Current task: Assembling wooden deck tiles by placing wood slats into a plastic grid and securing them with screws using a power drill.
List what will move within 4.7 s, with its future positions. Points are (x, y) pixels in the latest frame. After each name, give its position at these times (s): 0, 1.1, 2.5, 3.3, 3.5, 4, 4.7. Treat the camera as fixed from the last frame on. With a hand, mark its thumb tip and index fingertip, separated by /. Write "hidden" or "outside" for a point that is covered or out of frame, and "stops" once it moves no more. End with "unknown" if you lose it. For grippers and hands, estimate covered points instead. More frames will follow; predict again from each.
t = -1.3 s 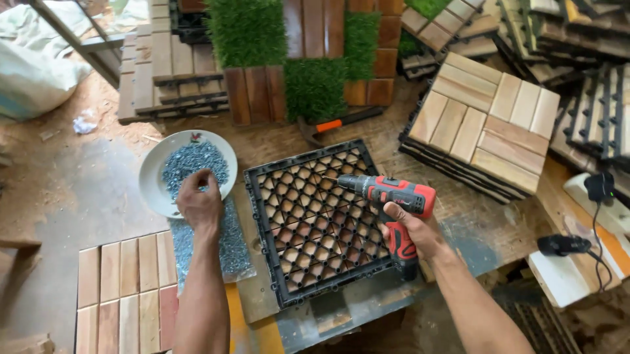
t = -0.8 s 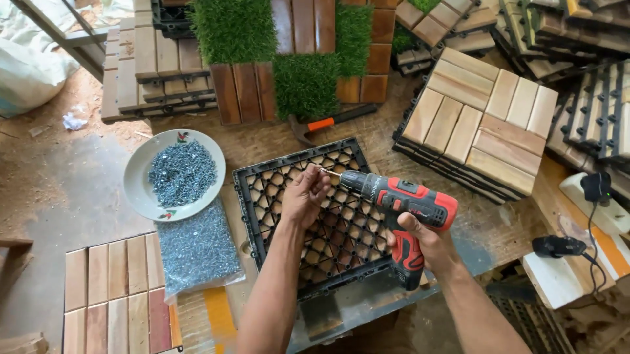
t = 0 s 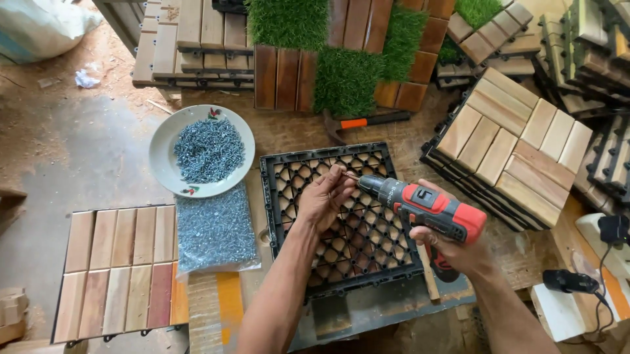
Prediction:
red and black cordless drill: (433, 216) (391, 142) (368, 125) (384, 186) (352, 191) (390, 205) (471, 230)
left hand: (338, 169)/(345, 170) (347, 184)/(314, 161) (347, 186)/(315, 161) (223, 165)/(218, 163) (220, 163)/(219, 167) (302, 174)/(298, 168) (373, 175)/(379, 181)
right hand: (396, 229)/(409, 181) (360, 159)/(368, 142) (344, 150)/(359, 139) (388, 179)/(368, 179) (354, 186)/(340, 178) (385, 202)/(381, 202) (471, 236)/(462, 205)

